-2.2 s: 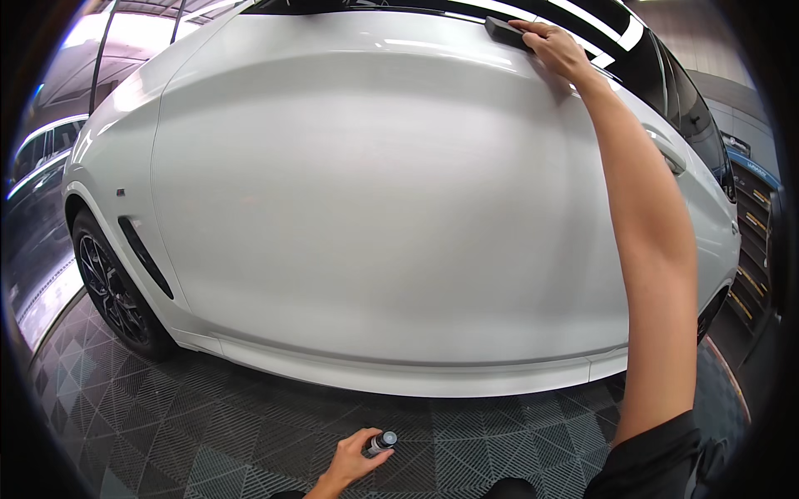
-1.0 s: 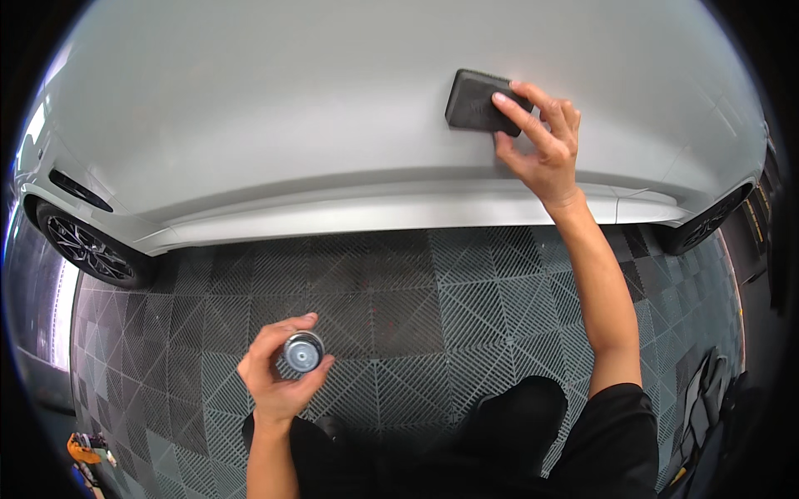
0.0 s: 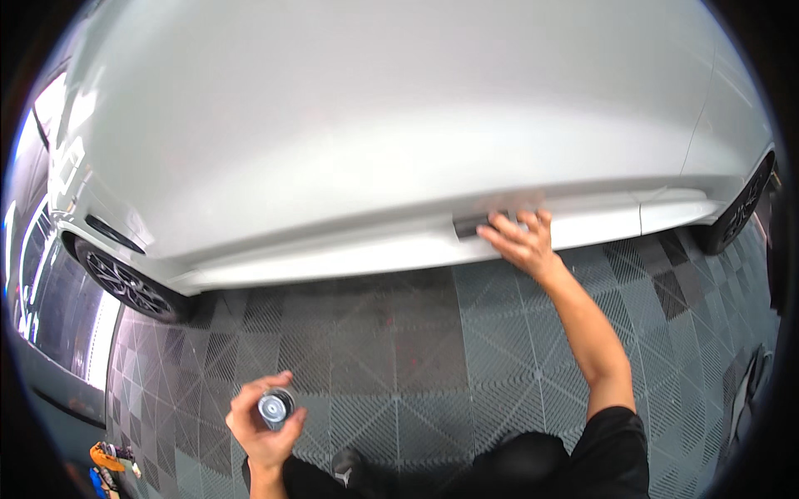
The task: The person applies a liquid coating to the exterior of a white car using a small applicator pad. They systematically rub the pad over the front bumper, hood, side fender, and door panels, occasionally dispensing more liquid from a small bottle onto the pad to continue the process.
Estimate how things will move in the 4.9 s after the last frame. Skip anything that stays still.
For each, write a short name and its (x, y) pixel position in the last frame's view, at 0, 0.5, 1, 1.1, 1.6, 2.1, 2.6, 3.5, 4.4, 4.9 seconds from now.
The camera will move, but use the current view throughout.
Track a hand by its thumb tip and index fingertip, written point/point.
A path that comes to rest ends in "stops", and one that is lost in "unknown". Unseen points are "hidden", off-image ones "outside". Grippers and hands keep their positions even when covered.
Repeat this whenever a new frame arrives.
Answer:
black rectangular applicator pad: (482, 223) (499, 159) outside hidden hidden outside (559, 31) (526, 221) (605, 77) hidden
small coating bottle: (276, 407) (301, 366) (321, 338) (324, 336) (318, 338) (316, 342) (311, 378) (334, 415) (350, 390) (352, 362)
left hand: (305, 411)/(264, 386) (322, 372)/(292, 350) (340, 344)/(317, 328) (342, 343)/(318, 326) (335, 343)/(310, 325) (339, 347)/(310, 326) (343, 384)/(304, 359) (362, 415)/(326, 396) (377, 393)/(348, 372) (388, 364)/(343, 340)
right hand: (496, 233)/(481, 231) (533, 171)/(502, 150) outside unknown

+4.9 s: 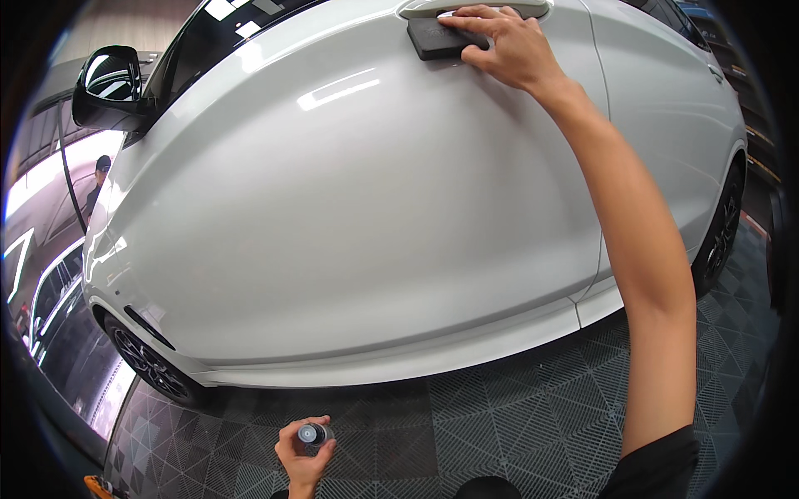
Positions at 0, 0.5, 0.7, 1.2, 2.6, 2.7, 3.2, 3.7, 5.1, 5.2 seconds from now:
black rectangular applicator pad: (444, 37) (490, 140) (504, 183) (508, 306) (533, 275) (537, 239) (522, 54) (551, 101) (555, 311) (562, 308)
small coating bottle: (312, 435) (312, 441) (313, 446) (325, 457) (332, 456) (336, 450) (332, 428) (321, 436) (332, 466) (330, 465)
left hand: (336, 440)/(307, 422) (332, 446)/(304, 428) (331, 451)/(306, 433) (342, 462)/(316, 445) (349, 461)/(327, 445) (352, 455)/(331, 439) (348, 431)/(326, 414) (341, 441)/(312, 422) (351, 470)/(322, 453) (347, 469)/(320, 452)
right hand: (474, 52)/(447, 22) (521, 119)/(503, 80) (528, 206)/(513, 170) (526, 310)/(513, 308) (556, 280)/(539, 269) (561, 251)/(543, 234) (548, 68)/(522, 40) (571, 112)/(554, 76) (566, 314)/(559, 314) (571, 313)/(567, 311)

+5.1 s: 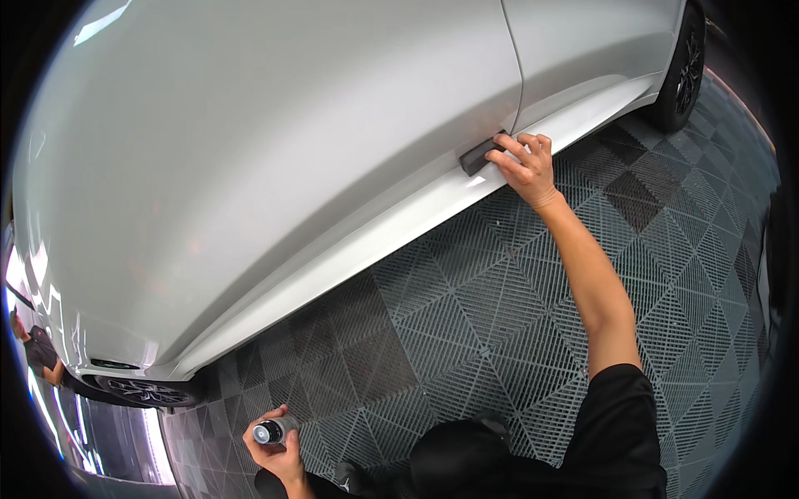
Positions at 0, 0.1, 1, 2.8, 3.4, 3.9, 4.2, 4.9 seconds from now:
black rectangular applicator pad: (484, 153) (495, 148) outside hidden hidden hidden (20, 250) (30, 281)
small coating bottle: (275, 430) (272, 430) (269, 388) (211, 405) (209, 430) (220, 437) stops
left hand: (294, 429)/(260, 418) (290, 429)/(258, 418) (287, 389)/(256, 377) (221, 404)/(201, 397) (217, 430)/(199, 421) (228, 439)/(212, 428) stops

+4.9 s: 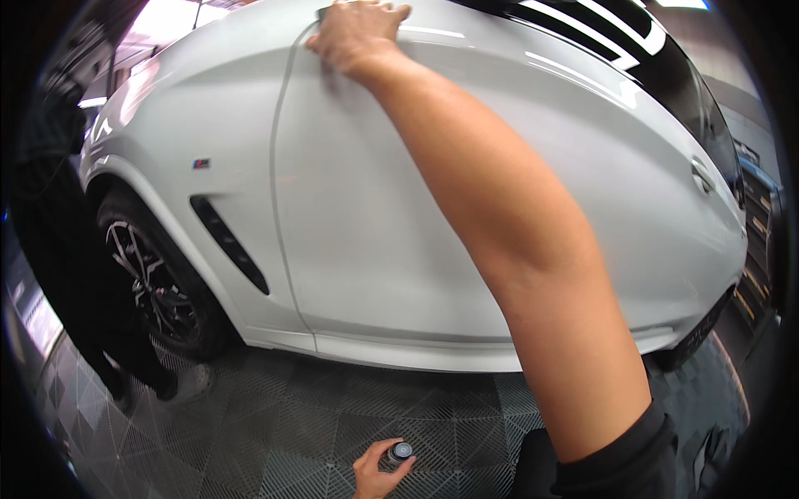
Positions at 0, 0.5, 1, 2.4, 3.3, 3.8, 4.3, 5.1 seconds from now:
black rectangular applicator pad: (330, 16) (547, 48) (668, 132) (699, 218) (690, 166) (705, 166) (673, 130) (512, 33)
small coating bottle: (397, 454) (437, 441) (674, 354) hidden hidden hidden hidden hidden
left hand: (413, 458)/(399, 441) (450, 447)/(440, 426) (668, 377)/(678, 327) unknown
right hand: (326, 37)/(347, 23) (543, 71)/(556, 63) (667, 144)/(673, 137) (709, 218)/(695, 222) (696, 172)/(692, 171) (709, 179)/(707, 156) (681, 146)/(674, 118) (524, 43)/(515, 29)

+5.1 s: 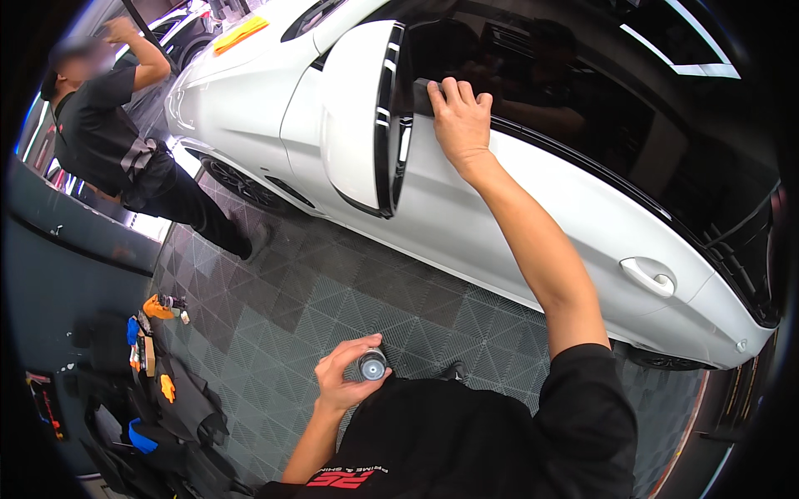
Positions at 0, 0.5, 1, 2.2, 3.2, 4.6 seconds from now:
black rectangular applicator pad: (428, 97) (464, 258) (409, 272) (430, 254) (579, 314) (353, 242)
small coating bottle: (372, 364) (349, 362) (344, 295) (356, 288) (389, 320) (336, 316)
left hand: (391, 370)/(370, 347) (368, 364)/(340, 345) (353, 299)/(341, 290) (365, 291)/(353, 282) (393, 321)/(388, 311) (346, 318)/(330, 307)
right hand: (440, 106)/(437, 87) (459, 276)/(475, 258) (405, 279)/(414, 267) (424, 259)/(437, 256) (572, 315)/(585, 317) (350, 243)/(354, 239)

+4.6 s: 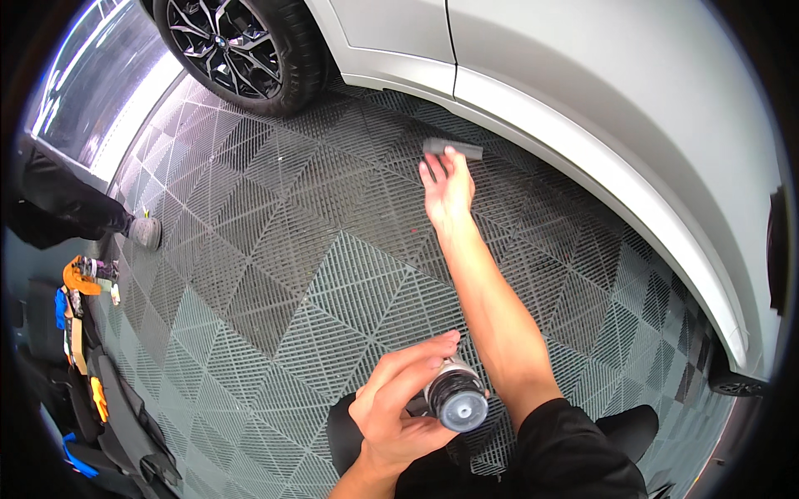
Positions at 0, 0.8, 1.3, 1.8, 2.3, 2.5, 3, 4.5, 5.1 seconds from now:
black rectangular applicator pad: (452, 150) (591, 188) (701, 307) (714, 331) (688, 288) (670, 265) (593, 191) (503, 231) hidden
small coating bottle: (454, 393) (509, 353) (642, 352) (652, 346) (643, 401) (582, 441) (423, 417) (520, 337) hidden
left hand: (486, 391)/(434, 359) (526, 358)/(502, 325) (640, 356)/(646, 331) (650, 349)/(654, 326) (640, 404)/(646, 377) (585, 430)/(587, 428) (473, 412)/(406, 388) (537, 348)/(518, 312) unknown
right hand: (446, 147)/(451, 144) (591, 184)/(588, 186) (707, 312)/(703, 307) (719, 336)/(715, 333) (689, 299)/(687, 304) (666, 268)/(665, 275) (578, 183)/(597, 197) (519, 236)/(497, 234) unknown

